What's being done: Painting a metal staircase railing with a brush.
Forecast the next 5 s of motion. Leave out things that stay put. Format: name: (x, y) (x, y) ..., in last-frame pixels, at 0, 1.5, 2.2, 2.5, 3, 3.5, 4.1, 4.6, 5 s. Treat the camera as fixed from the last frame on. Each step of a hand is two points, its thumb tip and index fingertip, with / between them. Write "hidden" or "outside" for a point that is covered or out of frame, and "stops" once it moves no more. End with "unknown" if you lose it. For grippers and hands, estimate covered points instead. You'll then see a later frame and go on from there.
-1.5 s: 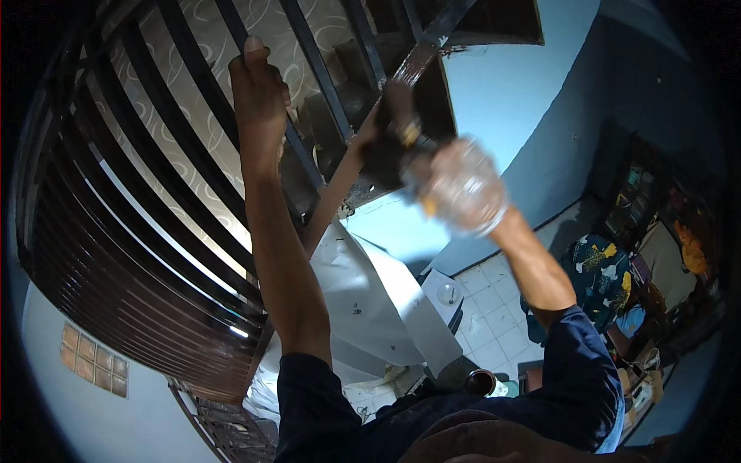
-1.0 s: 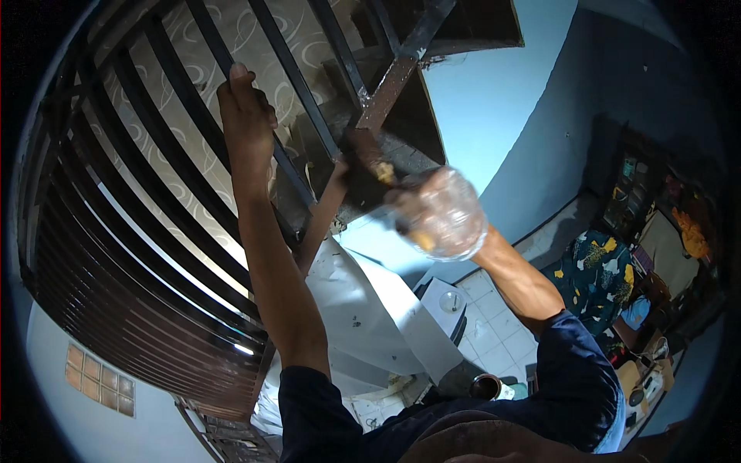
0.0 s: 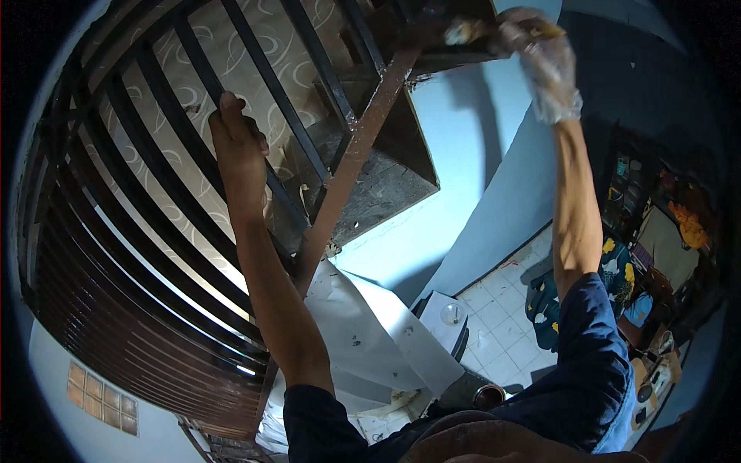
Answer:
paintbrush with yellow handle: (477, 31) (514, 38) (459, 27) (542, 56) (472, 59) (456, 24) (493, 0) (465, 37) outside
left hand: (229, 91)/(251, 106) (242, 105)/(212, 109) (247, 106)/(210, 109) (250, 108)/(214, 108) (244, 116)/(210, 108) (246, 112)/(214, 107) (246, 115)/(206, 105) (248, 115)/(212, 110) (249, 116)/(211, 110)
right hand: (508, 31)/(501, 21) (496, 44)/(520, 47) (429, 46)/(437, 32) (460, 50)/(486, 37) (482, 49)/(504, 45) (463, 49)/(465, 33) (502, 2)/(504, 2) (483, 46)/(482, 32) (477, 18)/(477, 1)

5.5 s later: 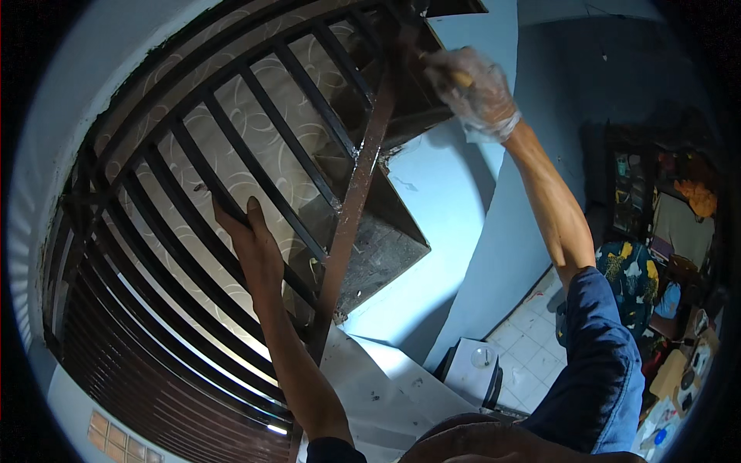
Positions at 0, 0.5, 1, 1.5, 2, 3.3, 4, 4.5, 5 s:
paintbrush with yellow handle: (426, 59) (415, 31) outside (448, 0) (447, 5) hidden hidden outside hidden
left hand: (249, 203)/(215, 196) (246, 206)/(213, 198) (236, 213)/(202, 205) (252, 204)/(220, 195) (251, 207)/(217, 197) (252, 211)/(212, 202) (260, 204)/(220, 195) (258, 211)/(214, 201) (258, 211)/(215, 203)
right hand: (431, 77)/(425, 61) (432, 46)/(429, 33) outside (455, 1)/outside outside outside outside outside outside

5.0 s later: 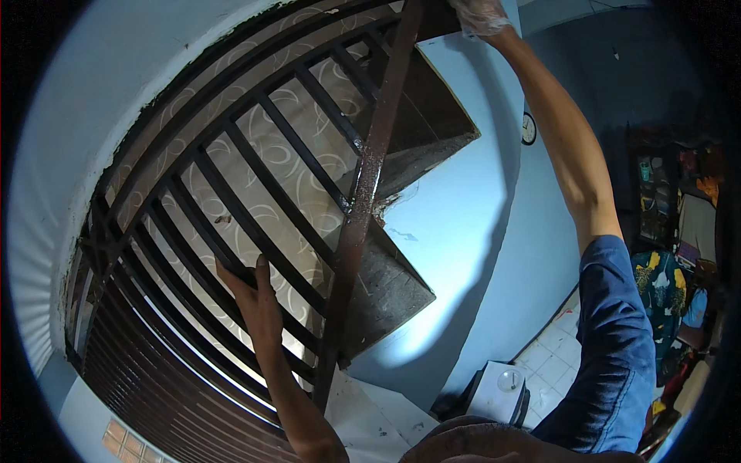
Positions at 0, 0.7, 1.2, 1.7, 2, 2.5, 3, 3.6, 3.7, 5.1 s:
right hand: outside outside outside outside outside outside/(479, 1) outside (455, 11)/(445, 9) (451, 10)/(440, 9) outside

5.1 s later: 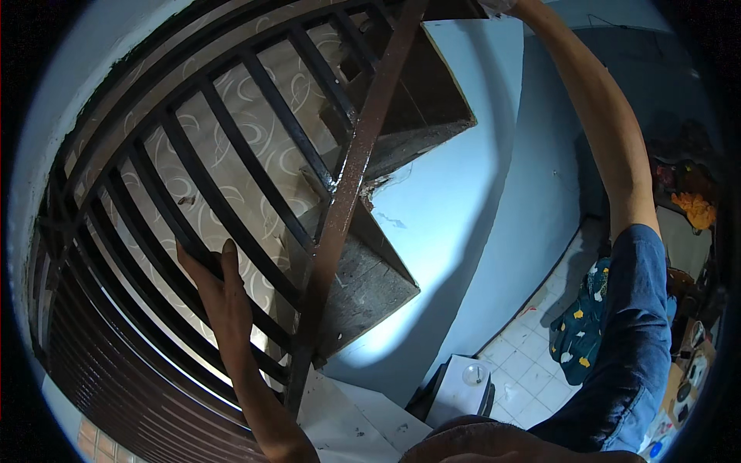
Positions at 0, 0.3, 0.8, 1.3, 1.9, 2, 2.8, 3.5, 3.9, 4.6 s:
paintbrush with yellow handle: hidden hidden hidden hidden hidden hidden (443, 5) (456, 5) (438, 3) (433, 57)
left hand: (226, 245)/(183, 232) (224, 247)/(180, 234) (225, 248)/(182, 233) (229, 247)/(183, 230) (223, 255)/(177, 239) (221, 254)/(170, 241) (220, 261)/(181, 233) (225, 258)/(184, 231) (220, 265)/(180, 236) (222, 263)/(187, 233)
right hand: outside (464, 4)/(456, 1) outside outside outside outside outside/(460, 3) outside (427, 6)/(437, 10) (427, 71)/(434, 61)

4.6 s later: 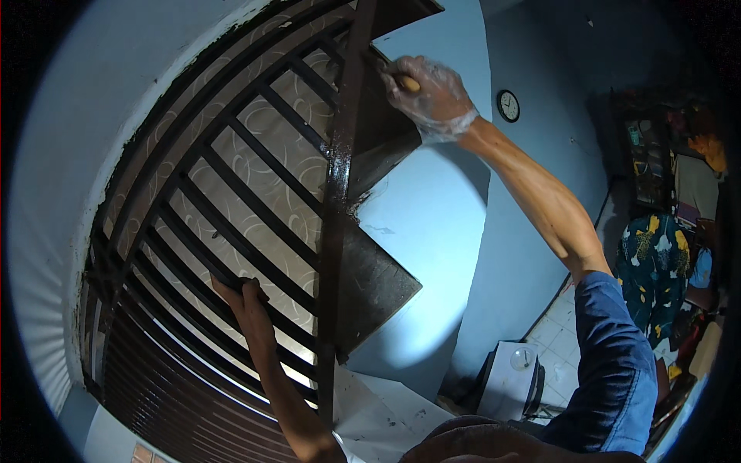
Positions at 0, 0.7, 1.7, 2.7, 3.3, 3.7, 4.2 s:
paintbrush with yellow handle: (389, 71) (407, 67) (367, 183) (337, 355) (361, 291) (351, 239) (367, 285)
left hand: (251, 283)/(220, 264) (239, 273)/(222, 261) (222, 267)/(240, 258) (236, 237)/(250, 245) (231, 235)/(243, 235) (234, 244)/(245, 256) (235, 249)/(244, 260)
right hand: (388, 85)/(391, 74) (419, 59)/(423, 60) (380, 186)/(385, 173) (356, 363)/(353, 355) (392, 323)/(383, 314) (371, 247)/(368, 235) (387, 303)/(387, 295)

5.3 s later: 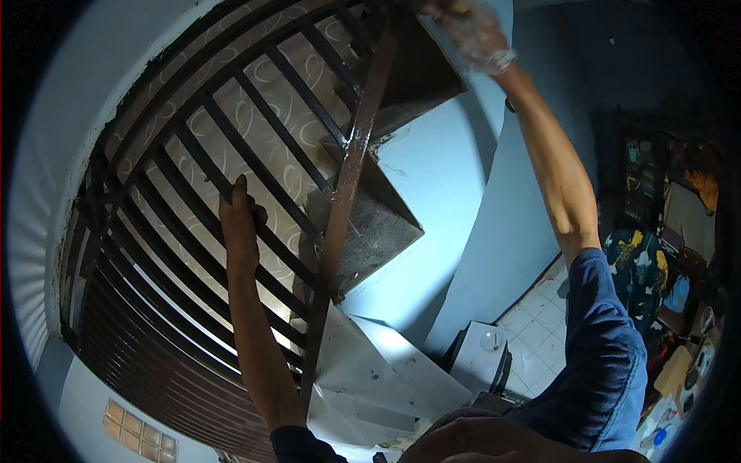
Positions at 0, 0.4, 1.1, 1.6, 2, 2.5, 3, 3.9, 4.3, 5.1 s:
paintbrush with yellow handle: (426, 7) (474, 20) hidden hidden hidden hidden hidden outside hidden hidden
right hand: (428, 24)/(429, 12) (494, 32)/(488, 25) outside outside outside outside outside outside outside outside

